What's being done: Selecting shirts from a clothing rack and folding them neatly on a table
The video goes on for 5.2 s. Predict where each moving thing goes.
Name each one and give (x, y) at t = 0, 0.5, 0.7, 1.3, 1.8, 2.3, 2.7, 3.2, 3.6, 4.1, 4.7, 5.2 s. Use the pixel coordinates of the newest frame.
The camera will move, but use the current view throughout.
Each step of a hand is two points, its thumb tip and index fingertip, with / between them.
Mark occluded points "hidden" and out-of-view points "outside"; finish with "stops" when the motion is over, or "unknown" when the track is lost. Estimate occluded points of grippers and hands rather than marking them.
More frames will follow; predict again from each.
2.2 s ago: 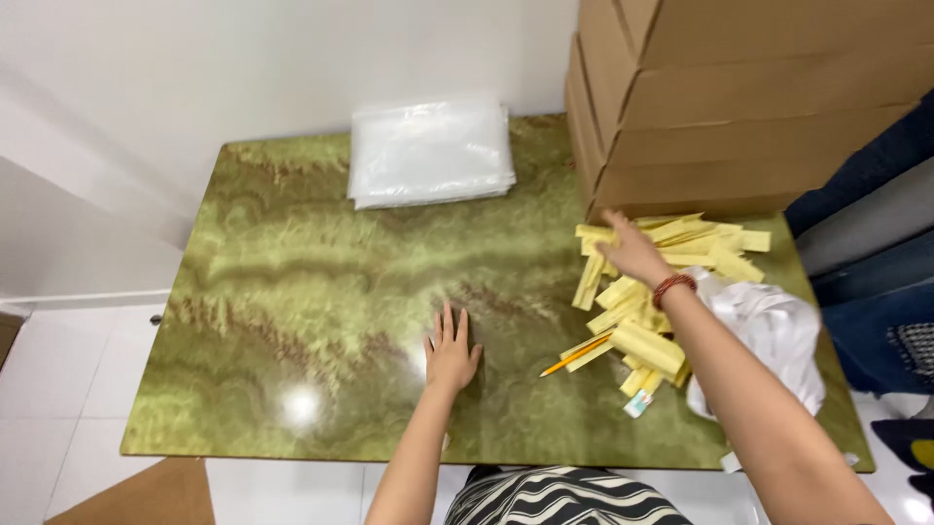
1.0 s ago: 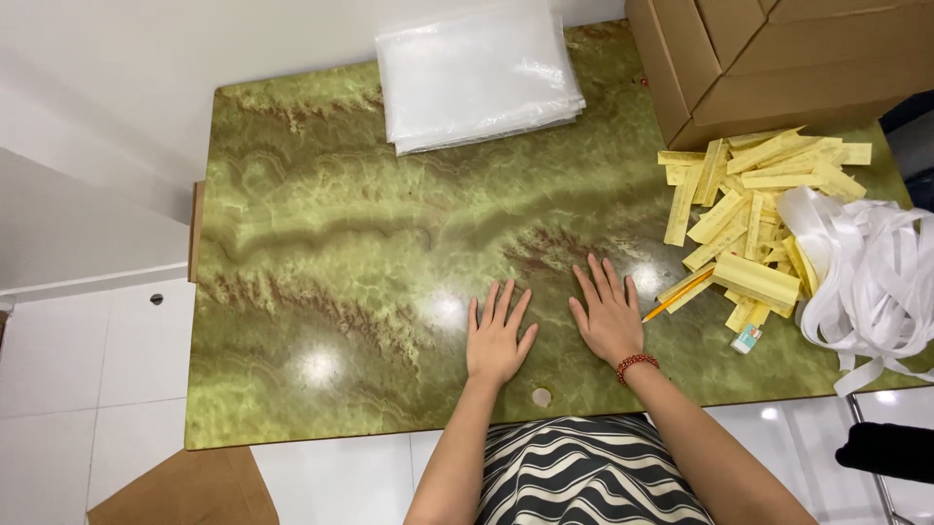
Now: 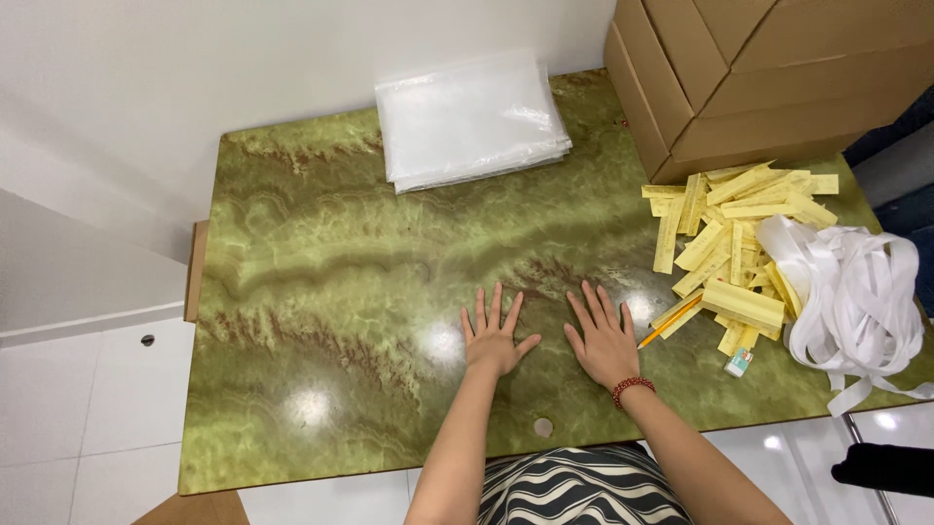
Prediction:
right hand: (564, 323)/(567, 294) (565, 324)/(567, 293) (566, 323)/(568, 294) (574, 326)/(576, 296) (759, 309)/(752, 287) outside unknown

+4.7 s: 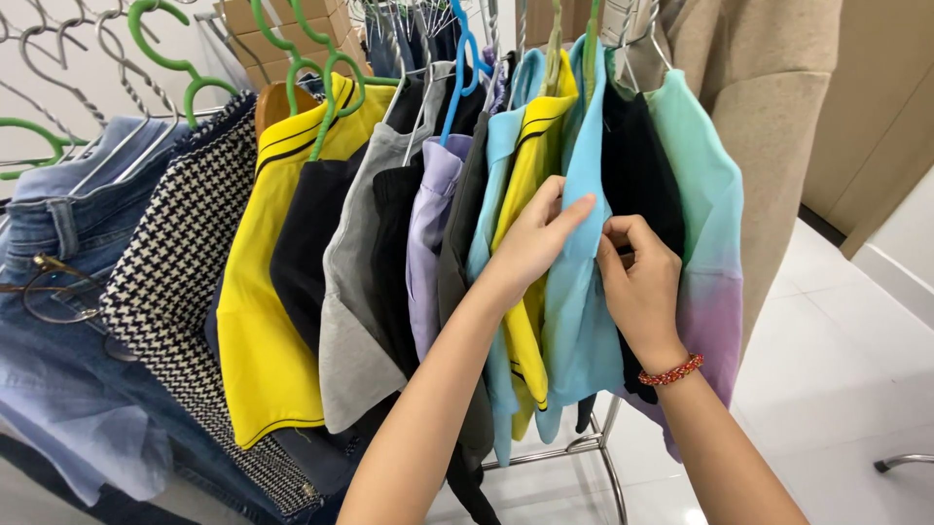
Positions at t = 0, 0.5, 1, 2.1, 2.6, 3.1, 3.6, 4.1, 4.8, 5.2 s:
light blue polo shirt: (581, 292) (581, 305) (594, 319) (639, 343) (688, 355) (752, 360) (703, 446) (614, 514) outside outside
green plastic hanger: (591, 66) (591, 66) (574, 120) outside (679, 95) (706, 189) (706, 189) hidden hidden hidden
left hand: (586, 201)/(584, 210) (584, 233)/(576, 211) (603, 234)/(595, 225) outside (717, 200)/(741, 106) (674, 281)/(687, 233) (570, 426)/(569, 425) outside outside outside
right hand: (601, 229)/(598, 234) (611, 231)/(607, 235) (599, 237)/(583, 235) (635, 227)/(636, 241) (718, 235)/(709, 228) (837, 265)/(801, 252) (747, 334)/(718, 329) (623, 397)/(616, 400) (647, 447)/(664, 440) (681, 480)/(684, 482)

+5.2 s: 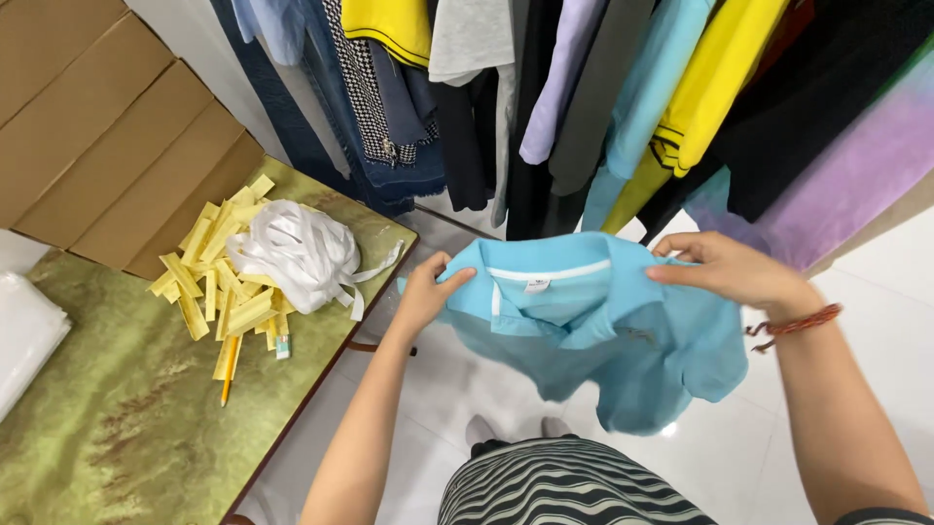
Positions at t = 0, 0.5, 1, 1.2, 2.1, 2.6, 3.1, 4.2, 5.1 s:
light blue polo shirt: (591, 321) (539, 311) (558, 318) (553, 329) (534, 297) (543, 297) (545, 279) (426, 397) outside
left hand: (473, 269)/(443, 279) (543, 253)/(540, 258) (564, 283)/(549, 254) (556, 278)/(559, 260) (531, 264)/(544, 252) (508, 286)/(503, 258) (494, 331)/(491, 316) (301, 513)/(298, 482) outside
right hand: (646, 272)/(648, 279) (552, 258)/(556, 248) (543, 295)/(530, 261) (556, 300)/(536, 254) (558, 277)/(562, 254) (545, 251)/(542, 227) (575, 231)/(572, 206) (471, 324)/(457, 312) outside

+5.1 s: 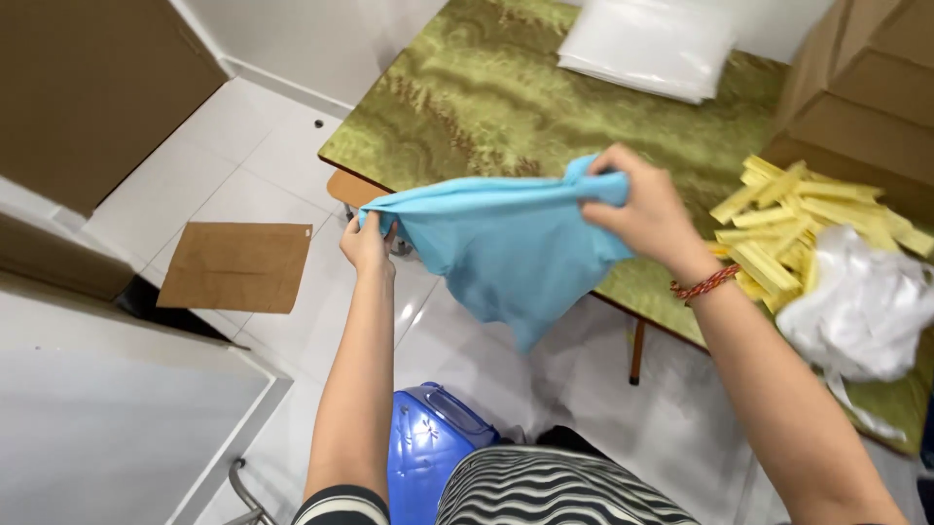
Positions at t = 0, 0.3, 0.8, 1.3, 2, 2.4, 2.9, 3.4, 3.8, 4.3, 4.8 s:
light blue polo shirt: (511, 248) (503, 172) (470, 109) (467, 104) (482, 116) (480, 120) (480, 119) (474, 117) (468, 109) (478, 140) (476, 137)
left hand: (381, 209)/(376, 210) (359, 142)/(342, 144) (340, 84)/(320, 85) (380, 55)/(372, 48) (416, 72)/(399, 73) (426, 86)/(425, 65) (433, 110)/(425, 91) (414, 107)/(415, 75) (430, 90)/(421, 45) (436, 135)/(421, 101) (430, 148)/(433, 138)
right hand: (582, 213)/(587, 176) (577, 84)/(578, 56) (518, 12)/outside (528, 17)/(531, 8) (535, 61)/(549, 64) (550, 84)/(567, 71) (461, 105)/(460, 88) (430, 131)/(426, 128) (432, 68)/(445, 94) (457, 86)/(468, 95) (479, 121)/(508, 114)

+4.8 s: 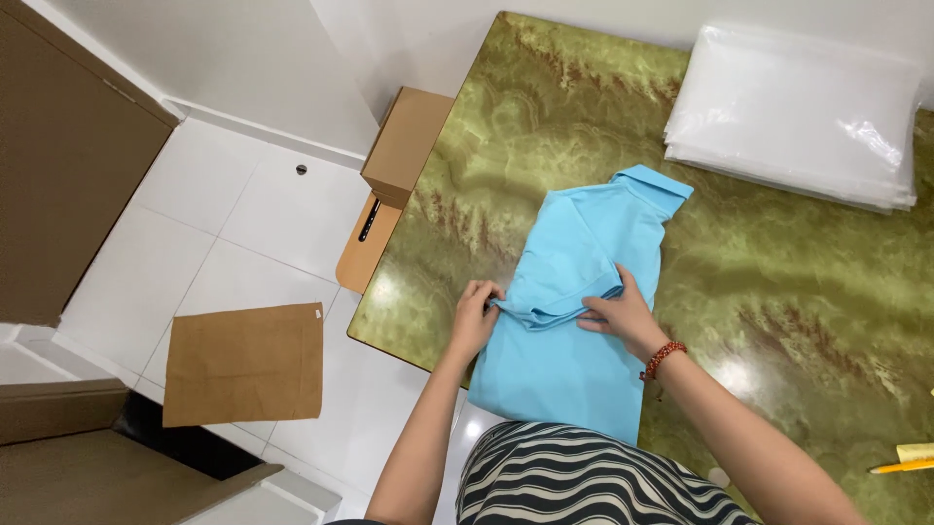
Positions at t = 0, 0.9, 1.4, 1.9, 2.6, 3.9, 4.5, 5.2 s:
light blue polo shirt: (572, 306) (593, 296) (594, 301) (591, 305) (578, 317) (578, 324) (576, 327) (570, 340)
left hand: (498, 310)/(503, 300) (590, 194)/(597, 176) (635, 199)/(645, 177) (618, 242)/(626, 237) (572, 223)/(592, 197) (591, 262)/(599, 232) (579, 258)/(581, 260) (551, 283)/(568, 253)
right hand: (585, 302)/(616, 269) (707, 166)/(679, 199) (691, 174)/(665, 194) (641, 223)/(657, 206) (629, 245)/(631, 220) (622, 270)/(632, 233) (640, 285)/(630, 258) (620, 300)/(618, 286)

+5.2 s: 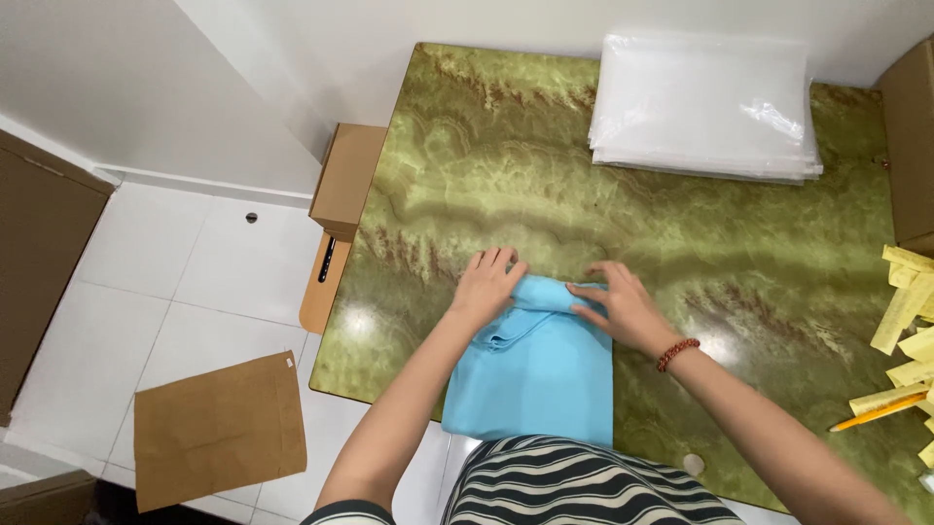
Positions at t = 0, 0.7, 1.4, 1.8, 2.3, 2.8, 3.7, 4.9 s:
light blue polo shirt: (534, 357) (527, 367) (526, 381) (531, 391) (529, 391) (539, 352) (539, 339) (535, 364)
left hand: (508, 302)/(518, 271) (489, 308)/(490, 317) (495, 342)/(505, 306) (482, 347)/(505, 322) (492, 366)/(492, 318) (506, 297)/(506, 261) (494, 278)/(515, 255) (490, 331)/(491, 324)
right hand: (575, 310)/(571, 295) (556, 329)/(554, 292) (568, 342)/(543, 309) (549, 371)/(547, 329) (547, 367)/(554, 332) (575, 295)/(576, 266) (593, 277)/(574, 256) (574, 324)/(570, 289)

